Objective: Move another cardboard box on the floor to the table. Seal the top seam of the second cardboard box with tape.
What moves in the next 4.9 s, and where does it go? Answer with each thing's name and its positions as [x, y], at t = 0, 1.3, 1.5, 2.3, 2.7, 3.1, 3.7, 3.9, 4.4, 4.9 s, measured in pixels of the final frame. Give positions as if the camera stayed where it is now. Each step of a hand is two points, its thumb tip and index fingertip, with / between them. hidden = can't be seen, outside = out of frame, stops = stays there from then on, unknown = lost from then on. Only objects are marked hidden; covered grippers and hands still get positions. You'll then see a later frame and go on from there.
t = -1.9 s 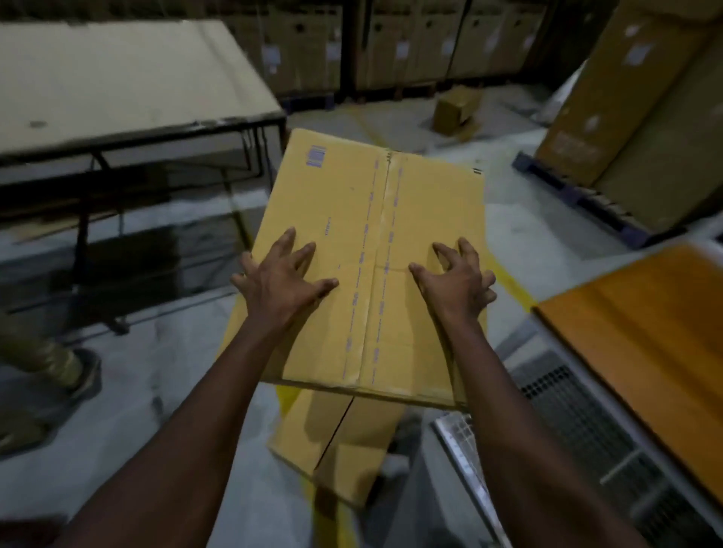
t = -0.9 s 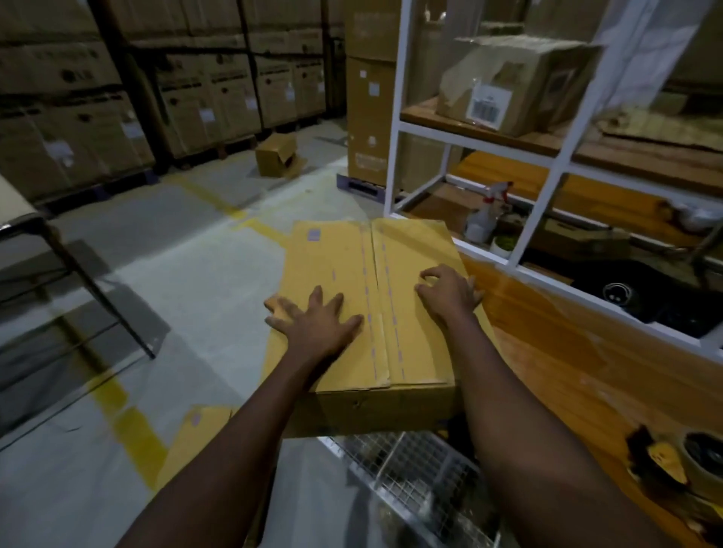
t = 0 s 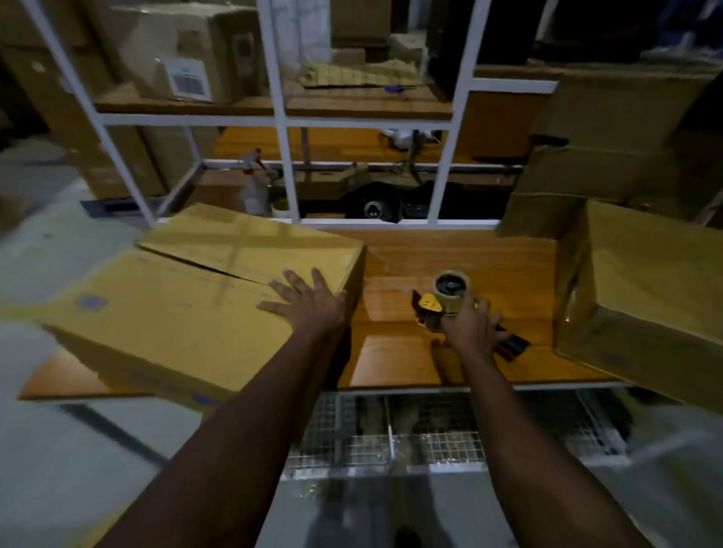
brown cardboard box with blue barcode: [215, 311] [265, 291] [274, 292] [302, 293] [314, 289] stops
yellow and black tape dispenser: [452, 307] [443, 213] [373, 182] [197, 185] [182, 175] [165, 149] [172, 159] [182, 174] [195, 217] [208, 239]
left hand: [344, 290]/[311, 271] [322, 252]/[312, 237] [259, 260]/[252, 241] [207, 282]/[208, 261] [200, 271]/[207, 260] [178, 213]/[211, 228] [194, 219]/[192, 227] [184, 236]/[187, 231] [164, 264]/[162, 268] [180, 279]/[178, 289]
right hand: [445, 317]/[464, 300] [457, 250]/[472, 236] [400, 223]/[416, 205] [265, 223]/[276, 202] [257, 211]/[268, 189] [248, 190]/[256, 166] [251, 200]/[260, 179] [256, 210]/[266, 190] [263, 239]/[266, 217] [272, 254]/[271, 231]

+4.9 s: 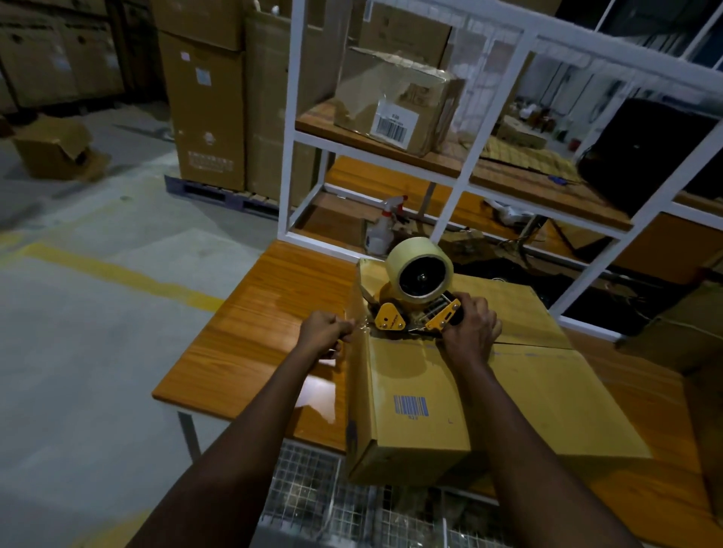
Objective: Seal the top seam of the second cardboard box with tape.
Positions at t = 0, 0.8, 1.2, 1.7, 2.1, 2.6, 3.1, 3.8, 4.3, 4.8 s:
yellow and black tape dispenser: [418, 298] [423, 303] [421, 304] [421, 304] [421, 306] [463, 317] [482, 323] [525, 328] [547, 333] [501, 320]
left hand: [351, 321]/[348, 332] [372, 324]/[372, 319] [384, 346]/[357, 310] [387, 344]/[366, 299] [386, 338]/[367, 296] [385, 335]/[374, 303] [424, 350]/[402, 309] [464, 361]/[439, 320] [495, 363]/[478, 327] [452, 346]/[438, 311]
right hand: [445, 322]/[451, 298] [450, 329]/[454, 302] [449, 328]/[454, 304] [448, 326]/[454, 307] [452, 328]/[455, 309] [497, 340]/[502, 320] [525, 346]/[525, 323] [567, 343]/[569, 327] [585, 363]/[587, 340] [535, 353]/[541, 332]

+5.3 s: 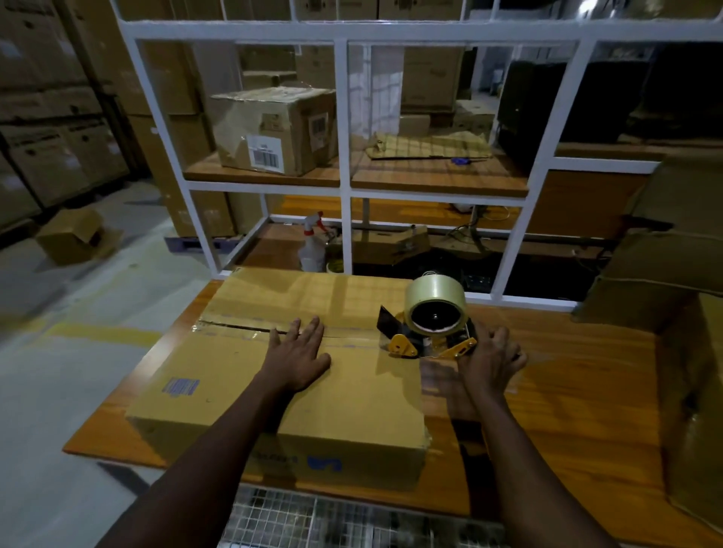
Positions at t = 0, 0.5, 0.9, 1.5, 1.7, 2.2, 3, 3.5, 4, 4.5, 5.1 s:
brown cardboard box with blue barcode: [296, 364] [296, 364] [296, 364] [296, 364] [296, 364] [296, 364] [296, 364] [296, 364] [296, 364] [296, 364] [311, 356]
yellow and black tape dispenser: [434, 325] [431, 324] [466, 334] [433, 328] [438, 330] [436, 349] [437, 360] [486, 324] [444, 284] [327, 280] [281, 282]
left hand: [328, 351]/[319, 320] [412, 372]/[377, 326] [424, 371]/[386, 324] [406, 368]/[378, 322] [401, 366]/[376, 320] [403, 367]/[379, 321] [404, 366]/[381, 321] [408, 376]/[384, 341] [374, 345]/[365, 317] [238, 324]/[236, 298] [235, 344]/[231, 314]
right hand: [466, 358]/[472, 332] [458, 346]/[466, 330] [489, 356]/[493, 348] [459, 347]/[465, 338] [462, 354]/[470, 341] [461, 370]/[464, 359] [453, 406]/[460, 395] [500, 355]/[505, 354] [471, 316]/[474, 311] [359, 307]/[362, 296] [322, 308]/[320, 292]

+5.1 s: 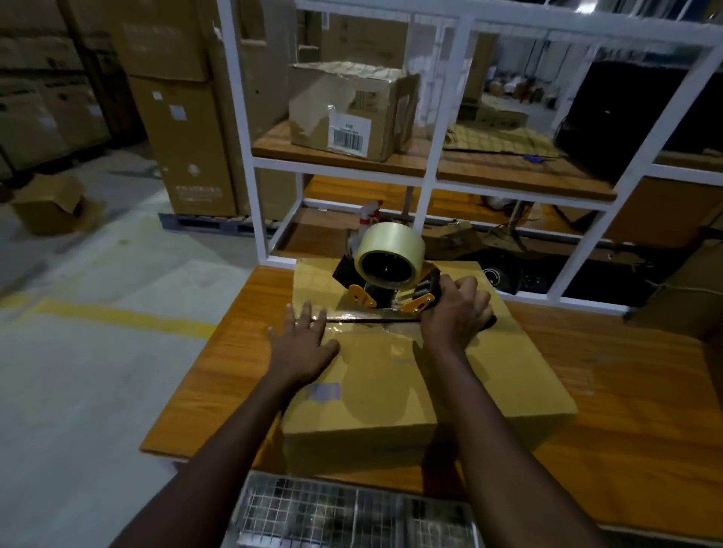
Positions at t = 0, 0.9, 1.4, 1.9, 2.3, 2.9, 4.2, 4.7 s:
brown cardboard box with blue barcode: [418, 356] [432, 368] [439, 378] [469, 357] [484, 356] [477, 356] stops
yellow and black tape dispenser: [390, 277] [418, 285] [442, 294] [476, 313] [504, 315] [496, 295] [490, 283] [454, 323]
left hand: [337, 340]/[324, 307] [375, 434]/[374, 371] [358, 392]/[363, 330] [441, 426]/[408, 370] [446, 424]/[428, 365] [400, 338]/[387, 312] [422, 345]/[428, 348] [379, 380]/[380, 380]
right hand: [437, 306]/[436, 290] [461, 320]/[460, 308] [481, 324]/[483, 316] [523, 350]/[523, 336] [554, 348]/[551, 337] [535, 335]/[532, 330] [515, 325]/[520, 323] [488, 352]/[492, 346]

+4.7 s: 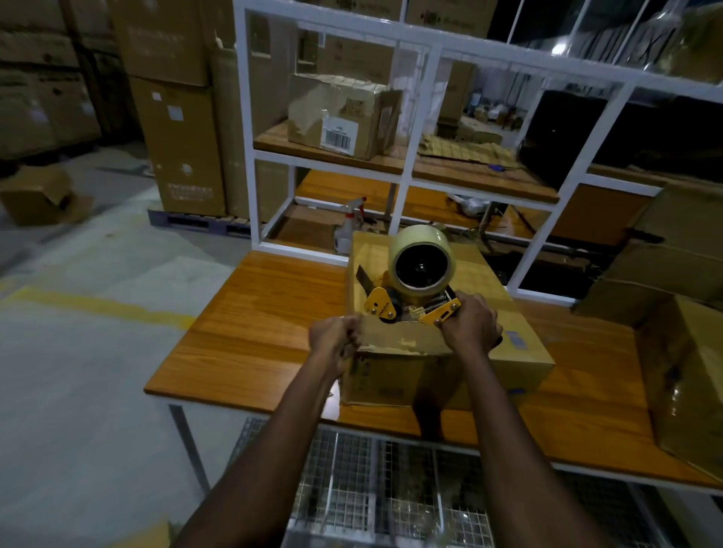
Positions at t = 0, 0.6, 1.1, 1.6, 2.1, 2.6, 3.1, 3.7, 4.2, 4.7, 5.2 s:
yellow and black tape dispenser: [418, 282] [425, 312] [422, 321] [422, 321] [417, 323] [464, 332] [466, 334] [497, 337] [535, 344] [542, 350] [513, 344]
left hand: [355, 325]/[357, 325] [340, 355]/[341, 357] [351, 350]/[343, 363] [351, 389]/[353, 348] [371, 371]/[359, 331] [371, 371]/[360, 346] [403, 382]/[381, 341] [455, 389]/[423, 338] [514, 388]/[472, 341] [490, 396]/[456, 346] [491, 395]/[456, 344]
right hand: [443, 304]/[447, 301] [454, 332]/[453, 322] [453, 338]/[454, 329] [451, 337]/[455, 329] [449, 338]/[452, 329] [506, 355]/[502, 342] [512, 355]/[510, 343] [543, 359]/[542, 347] [578, 365]/[575, 353] [581, 384]/[576, 358] [551, 376]/[547, 353]

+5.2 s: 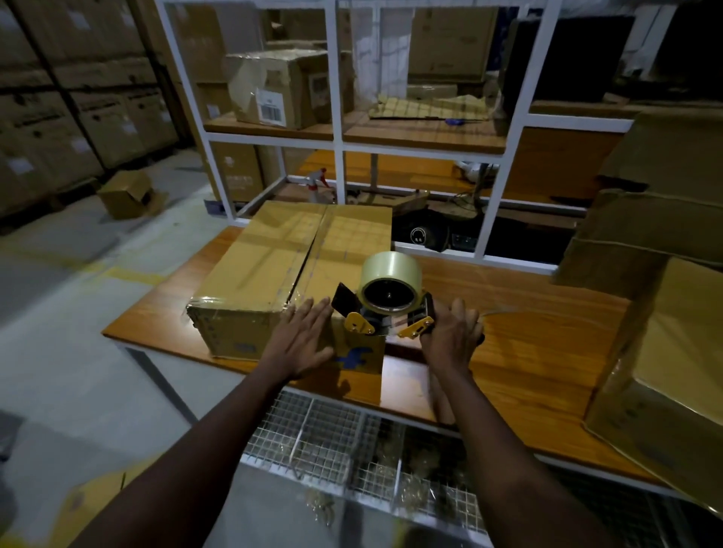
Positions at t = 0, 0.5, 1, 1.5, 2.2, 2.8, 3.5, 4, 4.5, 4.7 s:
yellow and black tape dispenser: [390, 303] [429, 314] [432, 334] [430, 347] [461, 321] [467, 263] [333, 226] [294, 227] stops
left hand: [334, 346]/[328, 301] [364, 347]/[360, 301] [367, 350]/[361, 303] [368, 352]/[362, 303] [374, 347]/[373, 306] [388, 354]/[385, 323] [190, 314]/[174, 293] [238, 339]/[197, 309] [210, 308]/[212, 312] [210, 307]/[209, 313]
right hand: [429, 336]/[426, 312] [460, 347]/[463, 327] [455, 358]/[462, 351] [435, 393]/[446, 375] [474, 359]/[484, 355] [490, 301]/[493, 297] [358, 252]/[361, 250] [318, 251]/[323, 248] stops

